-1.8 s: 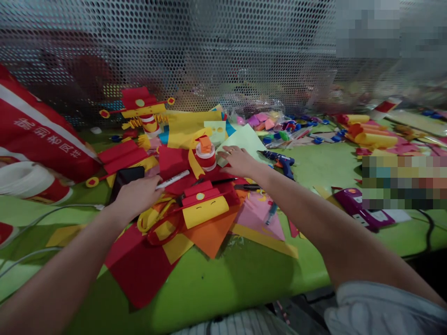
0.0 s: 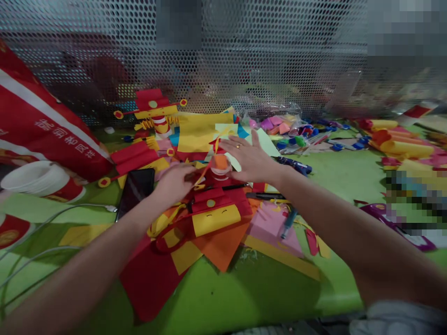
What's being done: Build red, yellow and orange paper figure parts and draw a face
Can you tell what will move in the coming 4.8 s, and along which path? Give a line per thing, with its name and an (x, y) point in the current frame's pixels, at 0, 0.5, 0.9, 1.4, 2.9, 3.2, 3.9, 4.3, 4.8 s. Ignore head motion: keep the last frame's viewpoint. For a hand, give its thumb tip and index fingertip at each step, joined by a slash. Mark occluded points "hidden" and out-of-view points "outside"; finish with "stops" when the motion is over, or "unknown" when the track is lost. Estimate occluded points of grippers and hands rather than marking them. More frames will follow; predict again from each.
red and white paper cup: (221, 168) (247, 177) (224, 167) (221, 168) (243, 179) stops
red marker pen: hidden hidden hidden hidden (194, 182) (245, 203) (270, 241) (304, 233) (246, 220)
clear pen cap: hidden hidden hidden hidden (157, 227) (207, 242) (235, 259) (234, 279) hidden
red paper sheet: (203, 177) (217, 189) (189, 169) (188, 169) (192, 171) stops
curled yellow paper strip with red piece: (212, 156) (230, 151) (216, 155) stops
left hand: (193, 179)/(197, 177) (202, 206)/(212, 203) (165, 179)/(170, 181) (167, 181)/(167, 182) (157, 216)/(170, 195) (210, 235)/(215, 228) (243, 263)/(229, 271) (235, 280)/(222, 284) (221, 284)/(227, 279)
right hand: (228, 171)/(215, 148) (249, 186)/(233, 161) (233, 164)/(235, 132) (224, 169)/(232, 128) (263, 202)/(264, 199) (298, 249)/(271, 228) (240, 257)/(235, 255) (274, 228)/(270, 231) (221, 224)/(224, 219)

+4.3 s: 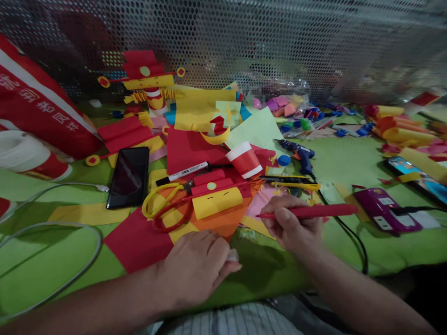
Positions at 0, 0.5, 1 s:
red marker pen: (311, 212) (248, 201) (245, 205)
left hand: (235, 258)/(220, 261) (220, 262)/(226, 257) (207, 241)/(205, 242)
right hand: (279, 207)/(273, 211) (220, 205)/(224, 199) (222, 207)/(222, 203)

